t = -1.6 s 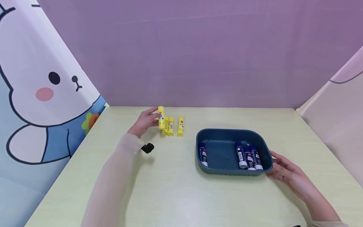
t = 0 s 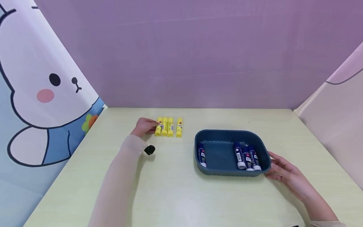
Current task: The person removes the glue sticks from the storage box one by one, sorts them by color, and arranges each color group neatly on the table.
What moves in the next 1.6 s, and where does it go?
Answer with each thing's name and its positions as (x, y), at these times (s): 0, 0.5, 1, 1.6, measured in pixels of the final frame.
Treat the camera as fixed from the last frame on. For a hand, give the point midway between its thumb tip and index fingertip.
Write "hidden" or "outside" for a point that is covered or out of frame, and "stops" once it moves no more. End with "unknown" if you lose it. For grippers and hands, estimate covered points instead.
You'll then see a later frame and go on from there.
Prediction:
left hand: (157, 124) (156, 123) (156, 117) (173, 113)

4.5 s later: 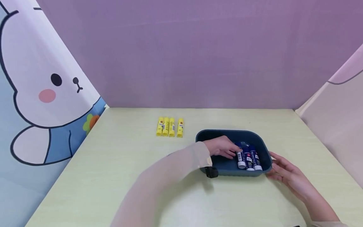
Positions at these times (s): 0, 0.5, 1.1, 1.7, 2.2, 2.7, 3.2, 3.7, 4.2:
blue glue stick with white base: (240, 156) (243, 157) (243, 162) (244, 148) (231, 134) (217, 129) (205, 127) (193, 130) (186, 137)
left hand: (240, 151) (244, 152) (249, 160) (244, 142) (230, 128) (216, 123) (204, 122) (192, 125) (184, 131)

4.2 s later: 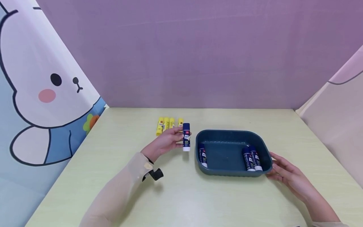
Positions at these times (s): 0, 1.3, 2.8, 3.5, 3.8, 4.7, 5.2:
blue glue stick with white base: (187, 137) (178, 150) stops
left hand: (184, 132) (178, 142) (178, 145) (190, 132) (199, 128) (229, 133) (242, 144)

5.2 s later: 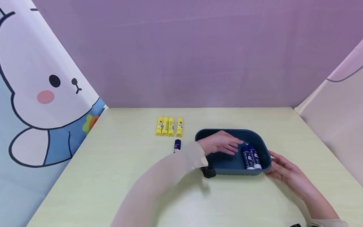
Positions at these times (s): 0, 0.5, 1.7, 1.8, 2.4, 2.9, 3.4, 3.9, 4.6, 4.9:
blue glue stick with white base: (247, 158) (248, 158) (252, 156) (252, 156) (254, 153) (245, 144) (229, 137) (217, 135) (197, 135) (192, 135)
left hand: (241, 142) (247, 153) (252, 149) (252, 149) (254, 144) (245, 135) (229, 126) (216, 124) (197, 124) (191, 125)

